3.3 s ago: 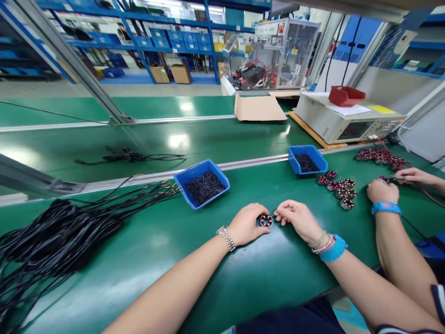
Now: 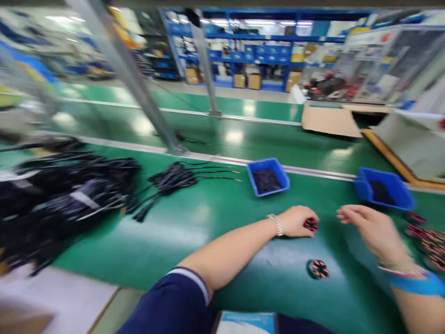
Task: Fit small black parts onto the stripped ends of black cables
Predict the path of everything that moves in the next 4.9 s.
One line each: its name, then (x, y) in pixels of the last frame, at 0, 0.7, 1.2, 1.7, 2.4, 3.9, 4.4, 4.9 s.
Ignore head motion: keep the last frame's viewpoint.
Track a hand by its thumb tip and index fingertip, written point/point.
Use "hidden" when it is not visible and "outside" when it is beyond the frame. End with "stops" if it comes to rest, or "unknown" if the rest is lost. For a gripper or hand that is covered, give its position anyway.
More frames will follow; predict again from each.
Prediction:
right hand: (341, 206)/(337, 206) (327, 218)/(323, 219) (323, 224)/(320, 221) (326, 225)/(322, 223) (327, 227)/(320, 225) (327, 221)/(325, 222) (324, 224)/(322, 226) (327, 227)/(321, 230)

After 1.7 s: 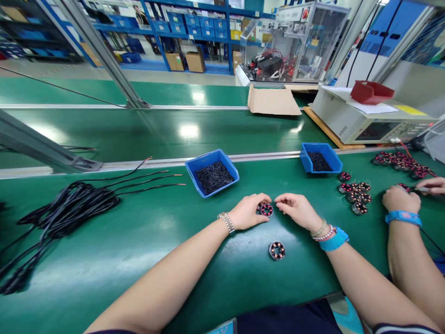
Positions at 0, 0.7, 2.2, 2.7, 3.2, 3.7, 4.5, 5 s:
copper-wound ring stator: (277, 250) (277, 250) (277, 250) (277, 250) (277, 250) (277, 250) (277, 250) (278, 200)
left hand: (270, 221)/(272, 204) (270, 221)/(272, 205) (269, 221)/(272, 205) (269, 221)/(272, 206) (269, 222)/(271, 208) (271, 222)/(271, 209) (277, 245)/(285, 219) (273, 204)/(275, 200)
right hand: (277, 205)/(274, 203) (278, 206)/(272, 207) (276, 202)/(276, 202) (275, 204)/(274, 206) (278, 207)/(274, 210) (277, 211)/(268, 212) (262, 156)/(261, 158) (321, 141)/(317, 143)

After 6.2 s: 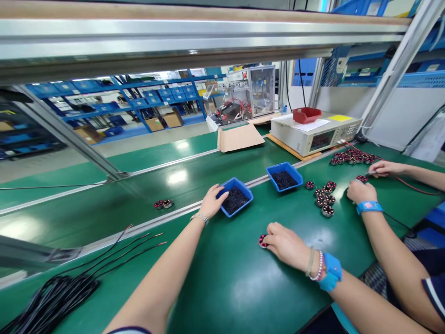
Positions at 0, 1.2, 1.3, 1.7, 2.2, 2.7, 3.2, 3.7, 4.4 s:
red-wound ring stator: (264, 241) (248, 261) (248, 261) (251, 266) (250, 266) (252, 267) (252, 280) stops
left hand: (226, 193)/(223, 188) (253, 275)/(254, 255) (251, 276)/(256, 255) (257, 282)/(249, 265) (258, 283)/(249, 267) (255, 282)/(251, 266) (260, 302)/(254, 271) (247, 270)/(247, 240) (247, 269)/(248, 244)
right hand: (267, 246)/(267, 249) (280, 183)/(277, 182) (274, 196)/(272, 194) (260, 254)/(260, 254) (255, 259)/(255, 260) (256, 262)/(253, 267) (306, 219)/(308, 214) (258, 251)/(253, 247) (286, 185)/(284, 185)

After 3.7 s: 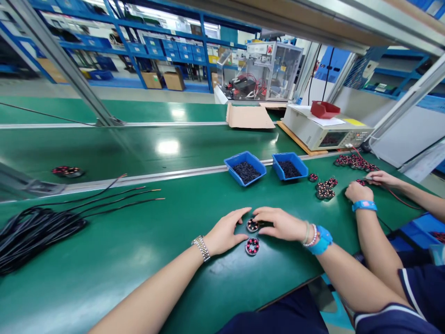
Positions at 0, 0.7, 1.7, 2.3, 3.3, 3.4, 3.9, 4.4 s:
red-wound ring stator: (252, 246) (252, 246) (252, 246) (252, 246) (252, 246) (252, 246) (205, 175) (192, 154)
copper-wound ring stator: (253, 225) (236, 224) (236, 221) (237, 221) (245, 220) (253, 223) hidden hidden
copper-wound ring stator: hidden hidden hidden hidden hidden hidden (318, 196) (266, 211)
left hand: (248, 236)/(252, 211) (248, 235)/(252, 214) (249, 233)/(255, 217) (249, 233)/(254, 218) (246, 236)/(251, 218) (246, 247)/(256, 221) (212, 183)/(207, 176) (199, 158)/(190, 150)
right hand: (263, 221)/(258, 217) (292, 172)/(291, 172) (260, 216)/(258, 220) (259, 217)/(258, 222) (256, 228)/(248, 229) (265, 222)/(255, 219) (316, 198)/(319, 194) (288, 181)/(283, 182)

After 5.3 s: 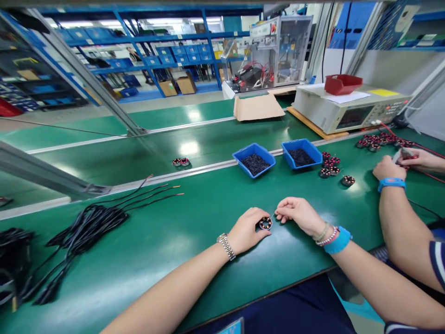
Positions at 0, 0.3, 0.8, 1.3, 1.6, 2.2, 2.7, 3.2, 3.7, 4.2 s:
copper-wound ring stator: (265, 223) (265, 223) (264, 223) (264, 224) (273, 247) stops
copper-wound ring stator: (348, 180) (348, 180) (348, 180) (348, 180) (345, 181) (259, 218) (258, 217) (256, 217) stops
left hand: (273, 234)/(272, 219) (273, 234)/(273, 220) (270, 234)/(270, 218) (270, 235)/(270, 221) (273, 245)/(275, 231) (263, 228)/(267, 206) (264, 230)/(265, 209) stops
right hand: (277, 210)/(278, 210) (274, 210)/(275, 212) (275, 218)/(274, 222) (275, 225)/(267, 228) (338, 184)/(342, 177) (282, 193)/(277, 191) (301, 161)/(300, 161) (272, 199)/(273, 202) (267, 207)/(268, 210) (266, 208)/(268, 211)

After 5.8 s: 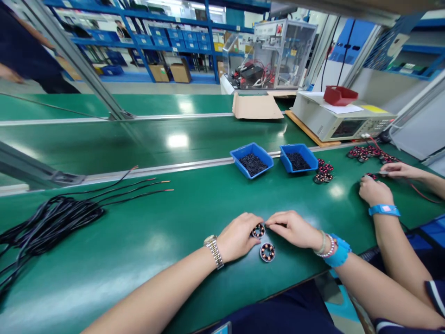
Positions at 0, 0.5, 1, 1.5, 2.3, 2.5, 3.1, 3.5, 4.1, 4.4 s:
copper-wound ring stator: (267, 251) (216, 181) (193, 176) (130, 162) stops
copper-wound ring stator: (258, 230) (226, 175) (197, 147) (140, 163) stops
copper-wound ring stator: hidden (319, 178) (263, 205) (259, 210) (258, 219) stops
left hand: (260, 247)/(267, 224) (224, 187)/(223, 181) (203, 152)/(196, 144) (263, 220)/(265, 207) (264, 227)/(267, 215) (263, 227)/(267, 215) (263, 227)/(266, 214) (263, 227)/(266, 215) (261, 228)/(262, 212) (259, 226)/(260, 211)
right hand: (273, 222)/(265, 224) (320, 185)/(319, 180) (286, 177)/(280, 178) (298, 161)/(295, 162) (271, 207)/(271, 210) (270, 207)/(270, 211) (267, 212)/(266, 215) (273, 213)/(271, 215) (263, 213)/(262, 217) (271, 215)/(263, 214)

